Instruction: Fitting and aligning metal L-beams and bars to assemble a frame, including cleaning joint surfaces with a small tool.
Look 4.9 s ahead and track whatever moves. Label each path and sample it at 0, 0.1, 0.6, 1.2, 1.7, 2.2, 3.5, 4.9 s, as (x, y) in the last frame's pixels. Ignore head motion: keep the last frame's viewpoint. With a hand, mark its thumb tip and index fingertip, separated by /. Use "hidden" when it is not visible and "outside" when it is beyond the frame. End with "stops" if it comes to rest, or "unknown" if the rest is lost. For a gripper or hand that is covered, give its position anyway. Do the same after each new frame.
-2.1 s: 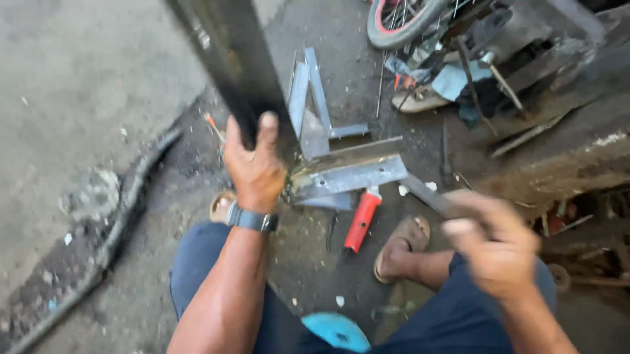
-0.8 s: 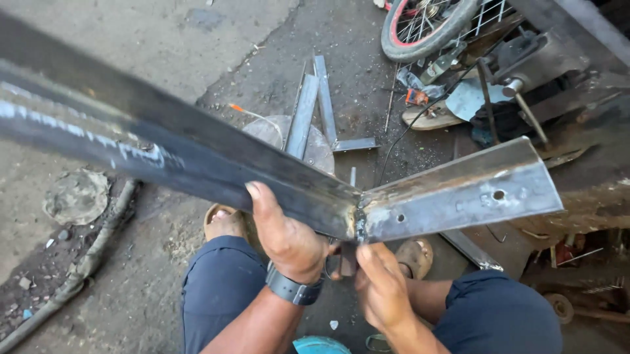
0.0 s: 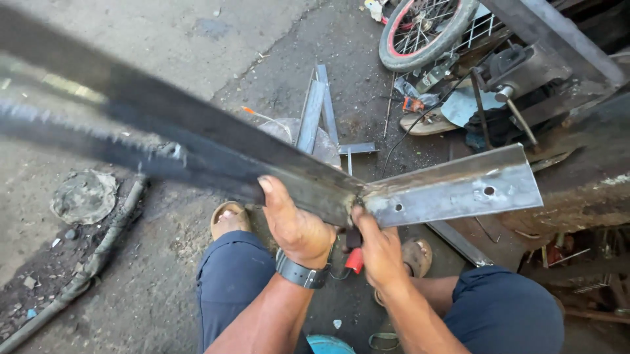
welded slotted steel L-bracket: (241, 157) (238, 149) (275, 143) (297, 150) (313, 175) (292, 156) (225, 163) (396, 154)
small file with wooden handle: (352, 234) (356, 236) (385, 206) (419, 169) (400, 197) (392, 226) (400, 199) (391, 228)
left hand: (265, 182)/(282, 152) (260, 171)/(264, 141) (286, 143)/(291, 148) (340, 156)/(335, 157) (340, 158)/(339, 156) (323, 143)/(315, 151) (240, 176)/(257, 171) (368, 185)/(379, 173)
right hand: (355, 210)/(351, 224) (360, 244)/(351, 237) (421, 197)/(402, 160) (446, 200)/(418, 171) (454, 197)/(403, 195) (418, 194)/(380, 204) (402, 222)/(396, 207) (403, 263)/(395, 236)

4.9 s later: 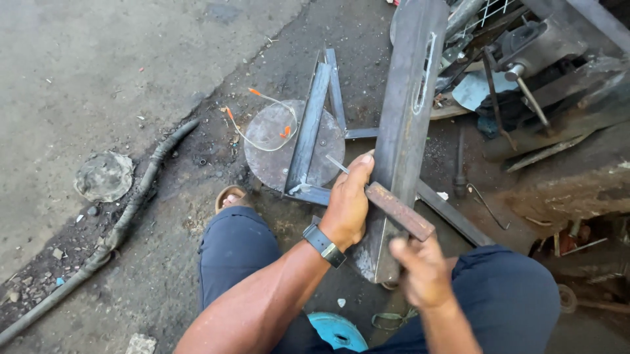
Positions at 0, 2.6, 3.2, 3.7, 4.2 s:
welded slotted steel L-bracket: (404, 138) (411, 178) (411, 178) (447, 217) (441, 221)
small file with wooden handle: (389, 204) hidden (255, 138) (230, 165) (269, 150)
left hand: (366, 160)/(379, 150) (195, 124)/(208, 107) (254, 106)/(265, 97) (226, 126)/(235, 123) (271, 125)/(280, 123)
right hand: (399, 238)/(394, 213) (377, 142)/(377, 136) (483, 211)/(486, 198) (467, 246)/(480, 220) (460, 244)/(475, 232)

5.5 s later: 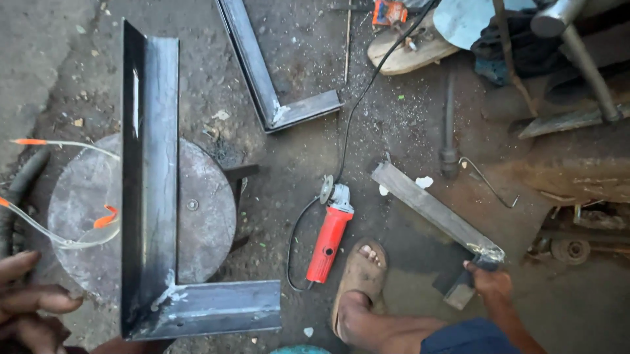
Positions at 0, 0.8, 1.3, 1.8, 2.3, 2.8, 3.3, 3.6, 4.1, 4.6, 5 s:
welded slotted steel L-bracket: (455, 282) (430, 305) stops
welded slotted steel L-bracket: (441, 216) (442, 211) (441, 212) (457, 208) (447, 262) outside hidden hidden hidden hidden hidden
small file with wooden handle: (25, 332) outside (42, 346) outside outside outside outside outside outside outside outside
left hand: (34, 330)/(29, 257) outside/(47, 254) (10, 282)/(62, 235) outside/(64, 256) outside outside outside outside outside outside outside
right hand: (465, 261)/(490, 280) (479, 260)/(501, 271) (471, 261)/(486, 265) (489, 258)/(517, 261) (475, 271)/(514, 256) outside outside outside outside outside outside

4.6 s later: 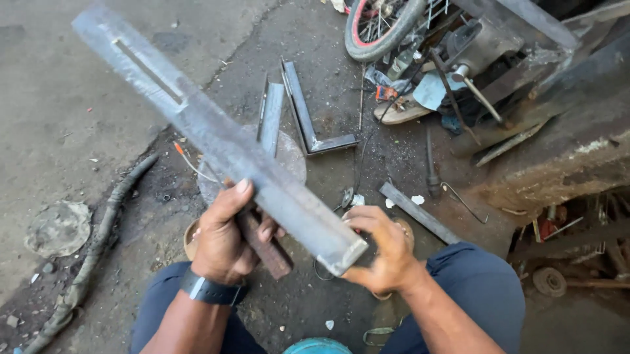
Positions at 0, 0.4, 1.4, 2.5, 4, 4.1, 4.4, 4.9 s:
welded slotted steel L-bracket: (236, 157) (266, 144) (325, 172) (350, 308) (278, 189) (258, 161) (242, 143) (237, 158)
small file with wooden handle: (258, 239) (280, 224) (462, 193) (357, 264) (381, 204) (395, 241) (375, 266) (340, 285)
left hand: (249, 187)/(270, 199) (278, 170)/(271, 172) (325, 216)/(327, 192) (332, 344)/(319, 296) (303, 199)/(302, 193) (274, 192)/(289, 154) (248, 134)/(247, 125) (232, 142)/(241, 132)
right hand: (338, 270)/(350, 226) (357, 304)/(360, 279) (455, 248)/(463, 227) (372, 345)/(368, 285) (381, 243)/(383, 222) (401, 276)/(428, 233) (391, 294)/(392, 260) (355, 305)/(352, 277)

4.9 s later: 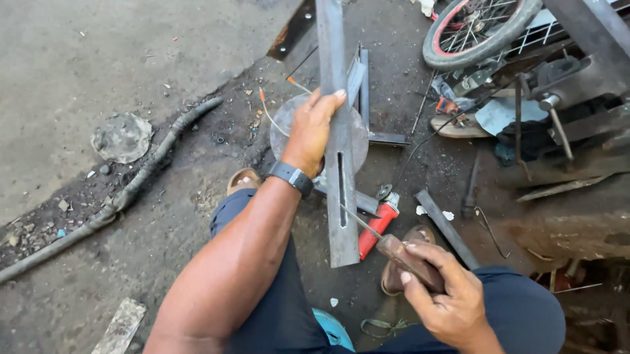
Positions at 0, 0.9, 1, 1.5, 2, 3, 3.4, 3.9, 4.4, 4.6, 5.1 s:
welded slotted steel L-bracket: (336, 113) (346, 119) (345, 126) (342, 125) (338, 127) (351, 135) (348, 139) (345, 128) (344, 140) (352, 146) (351, 143)
small file with wooden handle: (399, 253) (384, 228) (391, 244) (375, 262) (388, 208) (385, 256) (384, 211) (384, 227) (370, 271) (380, 218) (401, 199)
left hand: (341, 96)/(346, 91) (348, 107)/(358, 104) (345, 104)/(356, 98) (346, 109)/(356, 103) (340, 110)/(347, 110) (352, 119)/(362, 111) (351, 120)/(343, 108) (346, 122)/(353, 111) (348, 122)/(334, 107) (356, 130)/(350, 116) (357, 130)/(341, 116)
right hand: (409, 274)/(414, 249) (390, 253)/(389, 229) (400, 251)/(388, 228) (388, 274)/(372, 246) (396, 215)/(394, 193) (385, 264)/(383, 244) (383, 231)/(386, 209) (377, 244)/(382, 221) (373, 271)/(371, 241) (381, 244)/(389, 242) (399, 216)/(409, 201)

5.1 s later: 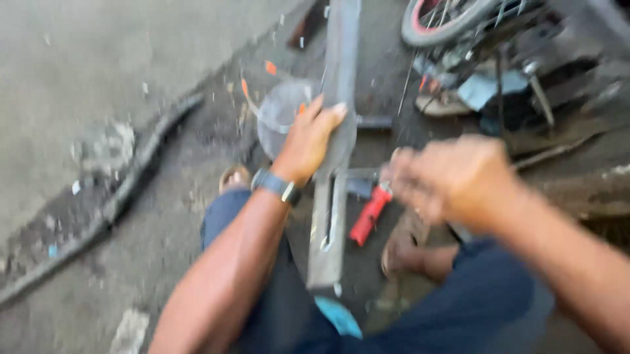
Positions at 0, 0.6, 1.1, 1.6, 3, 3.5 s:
welded slotted steel L-bracket: (337, 128) (328, 110) (329, 117) (340, 121) (309, 100) (306, 103)
small file with wooden handle: (392, 177) (371, 213) (371, 219) (374, 210) (342, 245) (384, 229)
left hand: (341, 114)/(323, 102) (329, 98)/(329, 83) (330, 103)/(328, 90) (340, 112)/(348, 101) (309, 88)/(316, 86) (302, 85)/(306, 88)
right hand: (392, 194)/(400, 177) (374, 242)/(376, 218) (372, 240)/(376, 217) (373, 227)/(377, 201) (356, 262)/(350, 232) (396, 248)/(397, 217)

